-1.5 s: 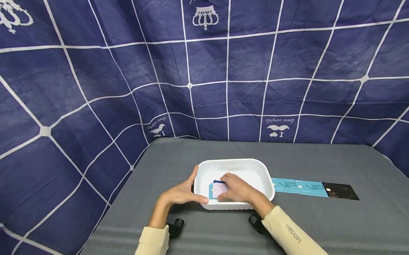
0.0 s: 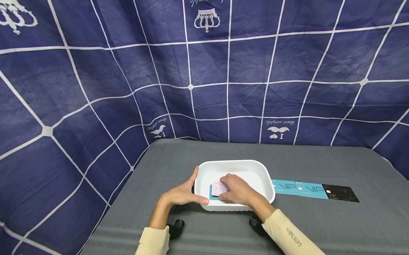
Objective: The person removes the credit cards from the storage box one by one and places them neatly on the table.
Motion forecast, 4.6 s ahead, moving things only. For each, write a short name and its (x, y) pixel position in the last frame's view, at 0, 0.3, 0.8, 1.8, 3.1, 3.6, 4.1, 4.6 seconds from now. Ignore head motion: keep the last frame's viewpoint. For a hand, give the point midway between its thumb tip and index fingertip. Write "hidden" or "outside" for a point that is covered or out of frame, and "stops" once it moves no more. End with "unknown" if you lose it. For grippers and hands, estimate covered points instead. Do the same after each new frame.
pink patterned card: (221, 189) (222, 188) (220, 189) (220, 191) (267, 197) (261, 195) (283, 194) (286, 203)
right hand: (218, 193) (218, 191) (216, 192) (216, 194) (262, 201) (258, 200) (278, 200) (283, 208)

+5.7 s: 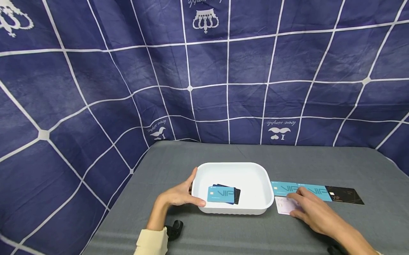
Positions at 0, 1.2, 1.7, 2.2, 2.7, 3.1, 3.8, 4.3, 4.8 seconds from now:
right hand: (288, 210) (286, 205) (269, 200) (229, 185) (213, 188) (211, 195) (217, 198) stops

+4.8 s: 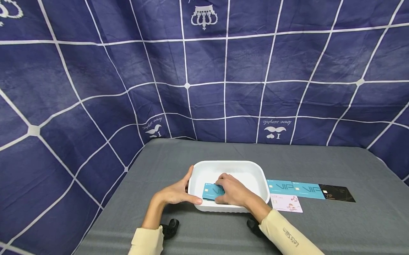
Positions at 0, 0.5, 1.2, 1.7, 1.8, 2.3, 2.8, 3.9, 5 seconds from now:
light blue VIP card: (216, 191) (214, 190) (217, 189) (238, 193) (244, 194) (275, 197) (304, 211) (317, 210) (315, 206)
right hand: (213, 195) (211, 194) (215, 192) (235, 197) (241, 198) (272, 201) (302, 214) (319, 215) (317, 208)

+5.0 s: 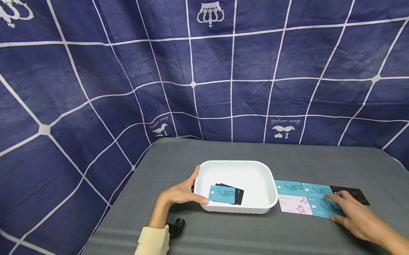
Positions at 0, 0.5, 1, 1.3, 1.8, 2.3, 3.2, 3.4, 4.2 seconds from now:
right hand: (328, 210) (327, 211) (328, 212) (328, 212) (329, 215) (331, 215) (332, 216) (330, 216) (291, 202)

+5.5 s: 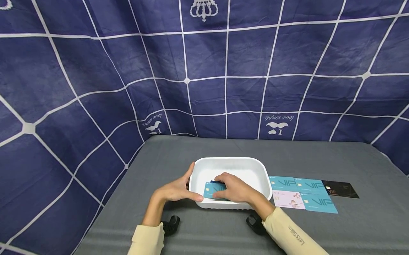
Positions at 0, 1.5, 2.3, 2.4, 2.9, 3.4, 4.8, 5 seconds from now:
light blue VIP card: (217, 191) (217, 190) (218, 189) (218, 189) (218, 187) (218, 186) (260, 193) (266, 195)
right hand: (211, 192) (214, 193) (215, 194) (215, 195) (212, 189) (211, 189) (254, 196) (262, 199)

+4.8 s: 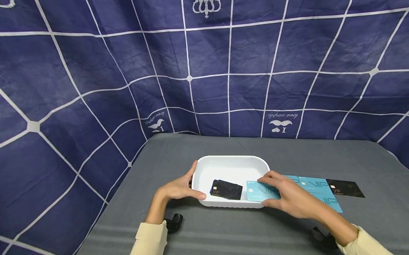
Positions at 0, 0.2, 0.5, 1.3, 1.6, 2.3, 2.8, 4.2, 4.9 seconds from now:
light blue VIP card: (263, 192) (269, 194) (283, 198) (321, 205) (330, 206) (356, 209) (361, 209) (356, 205) (354, 205)
right hand: (257, 195) (265, 198) (278, 203) (317, 211) (327, 211) (353, 214) (363, 213) (359, 207) (359, 206)

